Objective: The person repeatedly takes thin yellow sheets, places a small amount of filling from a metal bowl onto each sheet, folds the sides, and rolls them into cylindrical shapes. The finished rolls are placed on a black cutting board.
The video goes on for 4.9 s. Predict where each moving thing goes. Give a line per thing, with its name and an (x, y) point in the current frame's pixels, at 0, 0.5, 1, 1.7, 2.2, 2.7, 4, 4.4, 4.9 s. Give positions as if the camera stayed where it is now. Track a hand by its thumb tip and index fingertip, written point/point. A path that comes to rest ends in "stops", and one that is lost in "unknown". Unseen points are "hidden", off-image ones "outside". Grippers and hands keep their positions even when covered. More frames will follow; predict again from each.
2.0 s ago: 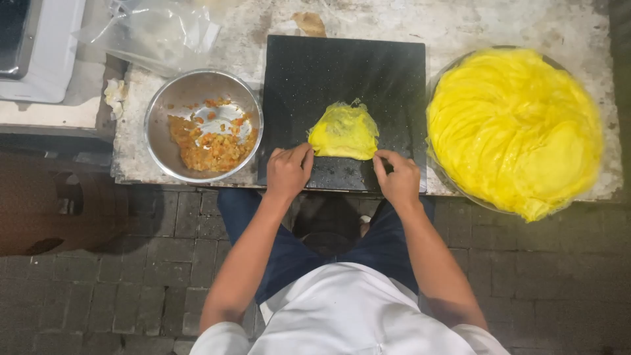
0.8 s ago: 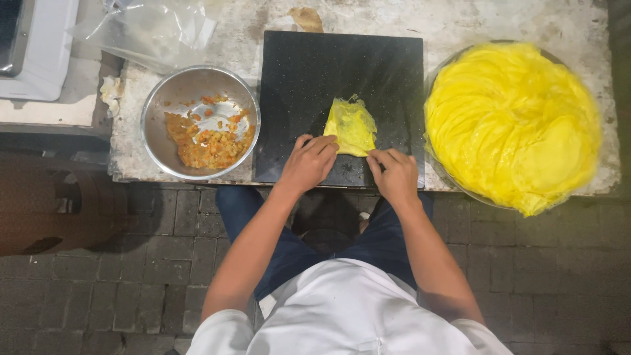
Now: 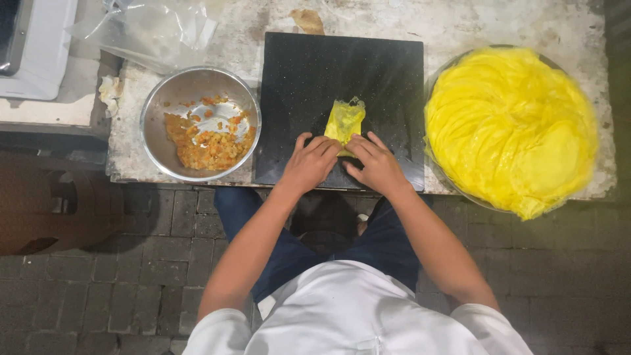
thin yellow spring roll wrapper: (345, 127) (346, 124) (345, 124) (345, 125) (345, 155) (347, 149) (349, 137) (348, 128) (351, 128)
left hand: (336, 156)/(337, 151) (337, 139)/(344, 132) (334, 150)/(328, 129) (334, 148)/(338, 137) (336, 177)/(337, 168) (342, 170)/(342, 157) (340, 141)/(340, 132) (339, 124)/(338, 115) (343, 142)/(350, 119)
right hand: (345, 163)/(345, 147) (349, 145)/(348, 138) (352, 136)/(357, 124) (351, 148)/(352, 138) (351, 177)/(352, 167) (355, 152)/(362, 153) (359, 144)/(360, 133) (363, 127)/(364, 115) (359, 137)/(357, 124)

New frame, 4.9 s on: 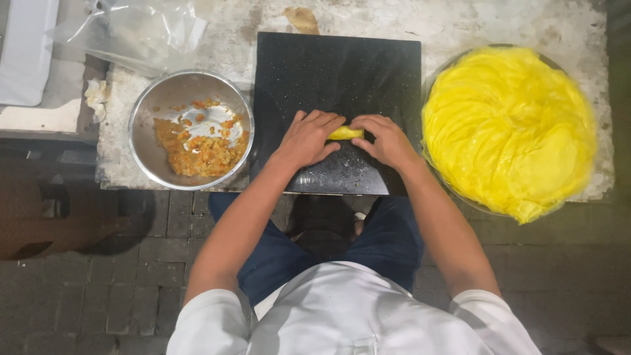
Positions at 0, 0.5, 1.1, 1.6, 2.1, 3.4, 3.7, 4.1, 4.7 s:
thin yellow spring roll wrapper: (345, 133) (303, 57) (267, 38) (280, 41) hidden (276, 54) stops
thin yellow spring roll wrapper: hidden hidden hidden hidden hidden (581, 196) (434, 184) (343, 166) (349, 140)
left hand: (337, 147)/(345, 122) (300, 69)/(294, 61) (269, 50)/(257, 42) (286, 56)/(268, 47) (315, 65)/(294, 40) (444, 203)/(446, 159) (407, 192)/(408, 151) (321, 146)/(323, 141) (347, 105)/(348, 102)
right hand: (353, 141)/(352, 128) (401, 214)/(400, 207) (399, 232)/(396, 226) (394, 232)/(392, 227) (590, 162)/(590, 155) (594, 176)/(594, 164) (461, 170)/(458, 159) (385, 155)/(383, 150) (390, 145)/(389, 142)

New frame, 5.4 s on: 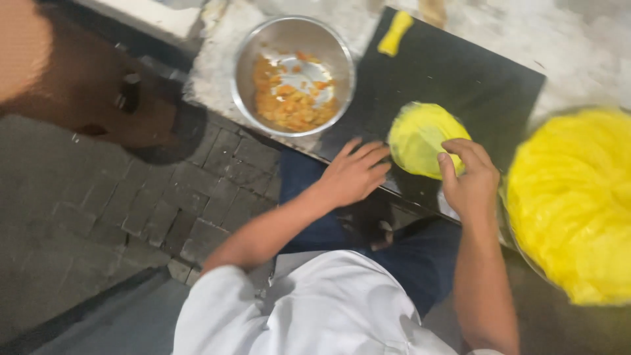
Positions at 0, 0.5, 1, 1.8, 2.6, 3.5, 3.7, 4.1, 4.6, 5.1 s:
left hand: (382, 179)/(387, 166) (297, 138)/(290, 132) (296, 148)/(289, 143) (297, 146)/(280, 137) (296, 146)/(278, 135) (409, 162)/(418, 148) (422, 158)/(427, 148) (417, 163)/(421, 155) (422, 165)/(431, 155) (418, 164)/(427, 156)
right hand: (442, 153)/(444, 145) (308, 106)/(303, 104) (311, 127)/(301, 128) (304, 136)/(294, 129) (300, 133)/(294, 122) (430, 157)/(427, 145) (423, 161)/(419, 148) (437, 170)/(443, 157) (444, 170)/(457, 158) (445, 172)/(445, 156)

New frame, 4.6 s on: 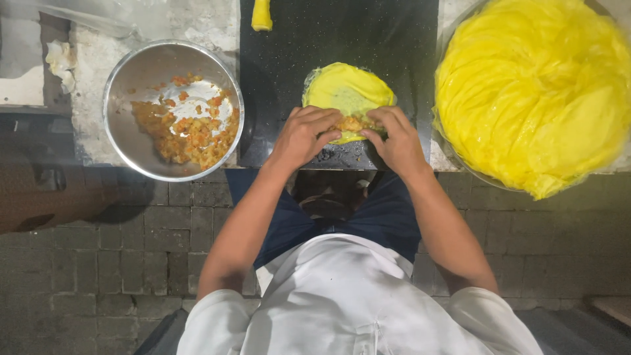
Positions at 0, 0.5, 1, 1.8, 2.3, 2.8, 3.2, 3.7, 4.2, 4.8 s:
thin yellow spring roll wrapper: (349, 103) (349, 103) (349, 103) (348, 101) (349, 92) (350, 91) (350, 93) (349, 93) (349, 89) (350, 88)
left hand: (340, 134)/(343, 121) (336, 134)/(342, 123) (324, 128)/(329, 123) (342, 137)/(335, 137) (336, 101)/(335, 102) (345, 120)/(347, 108) (312, 124)/(309, 113) (331, 117)/(334, 113) (342, 124)/(346, 116) (346, 93)/(342, 64)
right hand: (362, 130)/(367, 114) (366, 130)/(357, 115) (369, 128)/(375, 111) (356, 148)/(360, 136) (365, 107)/(367, 106) (359, 121)/(352, 105) (385, 122)/(388, 113) (369, 114)/(368, 107) (352, 125)/(347, 108) (356, 90)/(366, 70)

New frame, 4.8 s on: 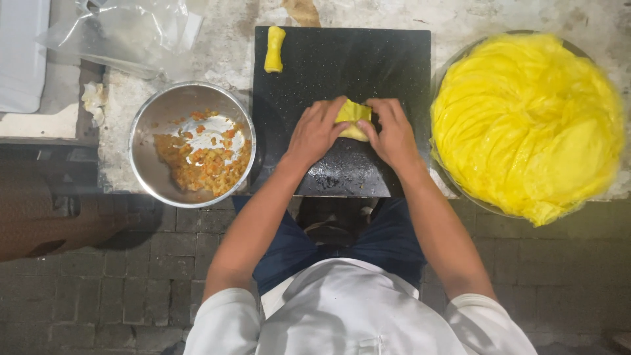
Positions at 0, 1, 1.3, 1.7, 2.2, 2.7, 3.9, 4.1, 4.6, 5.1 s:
thin yellow spring roll wrapper: (353, 120) (352, 115) (353, 114) (353, 109) (353, 113) (352, 121) (332, 120) (329, 130) (297, 43) (283, 45)
left hand: (350, 125)/(346, 100) (347, 107)/(343, 104) (351, 120)/(349, 108) (348, 106)/(350, 102) (352, 120)/(353, 106) (341, 121)/(342, 113) (320, 130)/(320, 105) (301, 156)/(286, 127) (282, 162)/(269, 139) (278, 159)/(269, 145)
right hand: (359, 122)/(368, 105) (364, 110)/(368, 107) (357, 131)/(358, 118) (364, 99)/(363, 101) (357, 123)/(357, 106) (363, 126)/(363, 107) (337, 128)/(330, 110) (329, 139)/(320, 123) (291, 40)/(307, 23) (279, 49)/(288, 32)

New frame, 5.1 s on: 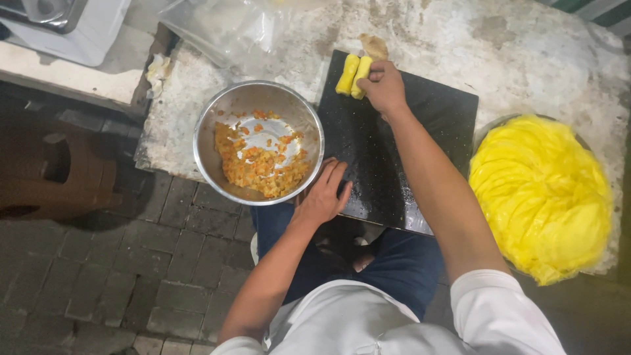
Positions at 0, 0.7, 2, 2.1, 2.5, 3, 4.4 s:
thin yellow spring roll wrapper: hidden hidden (599, 241) (610, 245) outside (463, 204) (384, 178)
left hand: (351, 180)/(346, 165) (323, 216)/(319, 205) (590, 222)/(604, 198) (591, 223)/(608, 193) (615, 231)/(608, 228) (428, 187)/(432, 181) (322, 227)/(317, 220)
right hand: (361, 80)/(370, 68) (459, 217)/(464, 206) outside outside outside (497, 195)/(498, 189) (361, 172)/(353, 165)

